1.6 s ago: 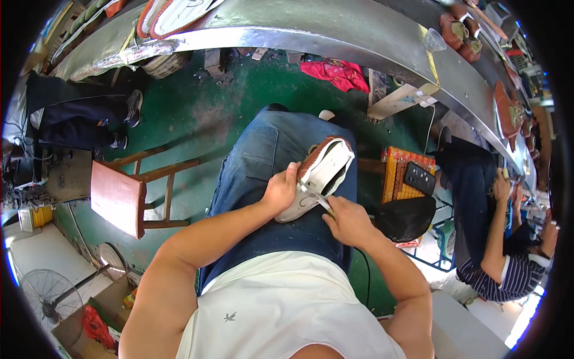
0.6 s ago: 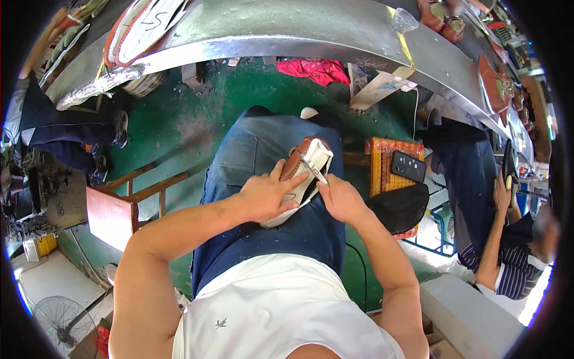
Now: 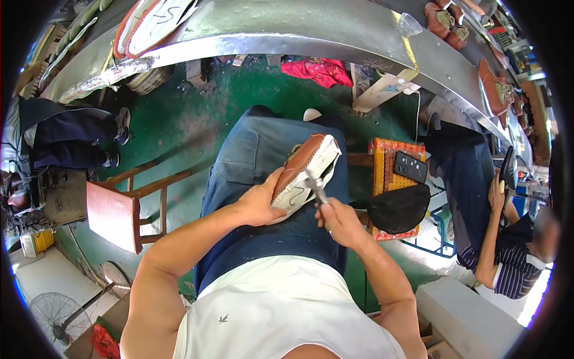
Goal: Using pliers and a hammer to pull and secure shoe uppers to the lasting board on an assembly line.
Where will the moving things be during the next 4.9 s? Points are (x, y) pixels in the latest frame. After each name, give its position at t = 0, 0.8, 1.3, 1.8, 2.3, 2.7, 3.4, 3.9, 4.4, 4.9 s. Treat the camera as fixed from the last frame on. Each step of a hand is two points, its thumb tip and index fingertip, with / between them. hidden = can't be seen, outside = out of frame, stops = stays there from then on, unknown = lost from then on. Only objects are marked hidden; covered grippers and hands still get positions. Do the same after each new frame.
metal lasting pliers: (319, 193) (333, 195) (319, 177) (323, 173) (320, 188) (330, 159) (317, 199) (323, 212) (322, 230) (316, 196)
left hand: (283, 210)/(278, 171) (293, 173)/(296, 155) (298, 164)/(289, 169) (292, 150)/(296, 159) (308, 156)/(307, 151) (319, 162)/(310, 155) (319, 165)/(312, 158) (312, 186)/(306, 156) (310, 194)/(298, 156) (298, 202)/(284, 164)
right hand: (321, 208)/(320, 209) (334, 219)/(334, 214) (323, 197)/(325, 192) (331, 192)/(339, 189) (313, 197)/(306, 201) (335, 168)/(341, 176) (329, 215)/(333, 200) (328, 229)/(333, 223) (327, 244)/(327, 247) (325, 208)/(328, 212)

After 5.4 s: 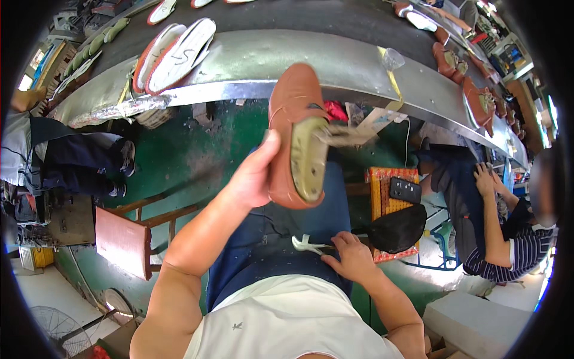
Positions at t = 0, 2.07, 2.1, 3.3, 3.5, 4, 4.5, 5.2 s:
metal lasting pliers: (316, 248) (350, 208) (351, 208) (296, 202) (293, 207) (290, 188) (319, 223) (321, 233)
brown leather shoe: (297, 135) (317, 13) (317, 13) (317, 13) (317, 13) (317, 13) (317, 13) hidden
orange leather shoe: (181, 56) (218, 49) (218, 46) (273, 212) (273, 212) (276, 211) (295, 205) (315, 214)
left hand: (270, 132)/(305, 136) (228, 45)/(224, 17) (228, 53)/(225, 15) (261, 188)/(265, 169) (262, 188)/(265, 170) (264, 189)/(265, 163) (273, 223)/(270, 191) (294, 236)/(295, 209)
right hand: (328, 253)/(336, 241) (359, 230)/(342, 222) (359, 230)/(342, 220) (296, 217)/(299, 204) (297, 225)/(303, 210) (294, 204)/(302, 201) (307, 223)/(310, 221) (339, 248)/(339, 233)

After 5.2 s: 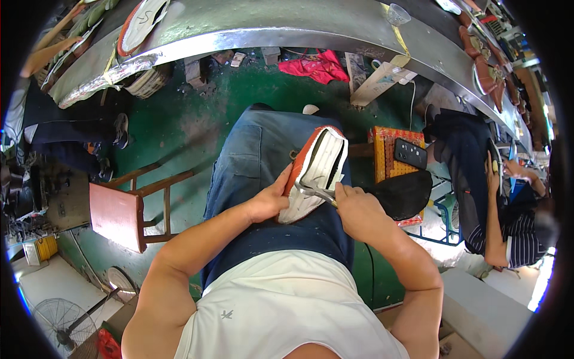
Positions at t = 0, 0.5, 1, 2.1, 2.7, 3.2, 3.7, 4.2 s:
metal lasting pliers: (321, 194) (315, 197) (340, 176) (349, 190) (329, 169) (325, 176) (323, 181) (338, 155)
orange leather shoe: (314, 173) (307, 166) (310, 165) (297, 167) (306, 168) stops
left hand: (291, 197)/(293, 167) (283, 163)/(288, 160) (302, 180)/(312, 158) (317, 152)/(305, 132) (293, 153)/(296, 150) (308, 151)/(308, 138) (306, 158)/(314, 136) (307, 163)/(303, 140)
right hand: (340, 211)/(341, 194) (325, 214)/(327, 200) (345, 194)/(350, 193) (344, 216)/(343, 208) (337, 190)/(344, 189) (326, 193)/(328, 190) (319, 192)/(312, 195) (339, 159)/(335, 172)

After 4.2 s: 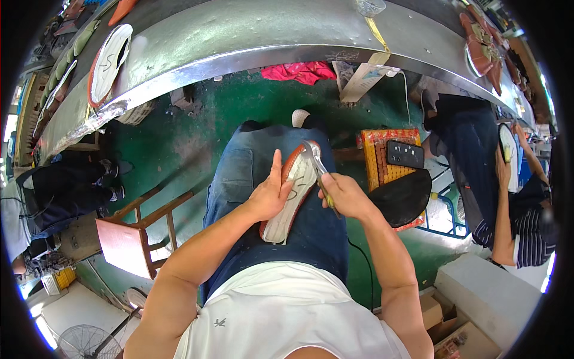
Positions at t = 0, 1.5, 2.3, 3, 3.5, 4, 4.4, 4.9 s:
metal lasting pliers: (322, 173) (310, 227) (327, 204) (330, 181) (329, 177) (322, 195) (316, 197) (264, 203)
orange leather shoe: (291, 191) (295, 196) (278, 192) outside outside stops
orange leather shoe: (109, 65) (109, 65) (109, 65) (109, 65) (109, 67) (120, 40) (211, 199) (241, 207)
left hand: (291, 185)/(285, 160) (288, 210)/(283, 179) (281, 169)/(288, 164) outside (123, 46)/(111, 35) (139, 57)/(132, 21) (213, 192)/(192, 147) (229, 180)/(228, 151)
right hand: (323, 179)/(322, 190) (318, 239)/(324, 238) (334, 213)/(323, 222) (340, 181)/(325, 199) (341, 177)/(326, 197) (332, 195)/(318, 213) (314, 218)/(315, 216) (271, 224)/(266, 223)

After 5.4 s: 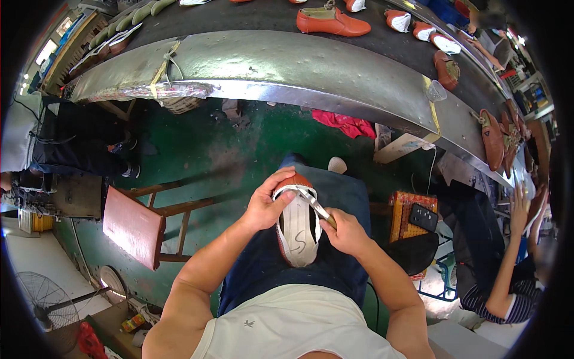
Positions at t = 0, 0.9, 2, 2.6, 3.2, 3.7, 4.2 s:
metal lasting pliers: (319, 209) (344, 203) (343, 244) (352, 227) (349, 216) (343, 237) (372, 243)
orange leather shoe: (297, 221) (305, 218) (335, 229) (336, 223) (334, 223) (336, 224) (340, 218)
left hand: (292, 195)/(293, 174) (295, 216)/(287, 191) (316, 216)/(325, 216) (327, 222)/(330, 206) (326, 239)/(328, 214) (320, 251)/(317, 213) (355, 192)/(344, 177)
right hand: (321, 224)/(324, 215) (327, 228)/(339, 220) (351, 263)/(355, 255) (355, 244)/(361, 234) (352, 228)/(357, 228) (346, 253)/(347, 253) (363, 260)/(361, 254)

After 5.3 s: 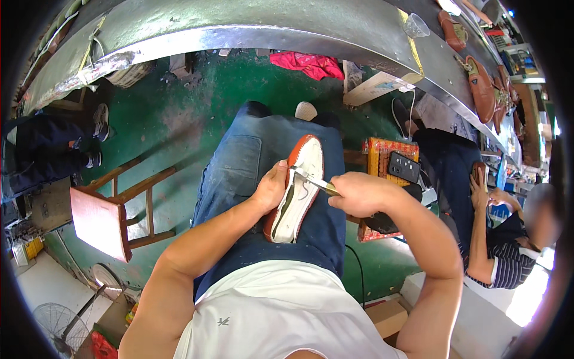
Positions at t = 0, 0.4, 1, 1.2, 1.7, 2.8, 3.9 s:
metal lasting pliers: (320, 184) (312, 188) (323, 195) (345, 183) (316, 208) (321, 230) (451, 72)
orange leather shoe: (294, 188) (290, 182) (296, 182) (294, 184) (294, 187) (301, 190) outside
left hand: (281, 161)/(293, 165) (285, 159)/(293, 158) (306, 167)/(302, 158) (308, 168)/(299, 160) (310, 171)/(301, 164) (293, 217)/(278, 173) outside
right hand: (330, 204)/(341, 200) (313, 205)/(320, 202) (326, 206)/(317, 215) (342, 197)/(337, 207) (326, 223)/(332, 214) (332, 232)/(326, 245) (451, 77)/(458, 79)

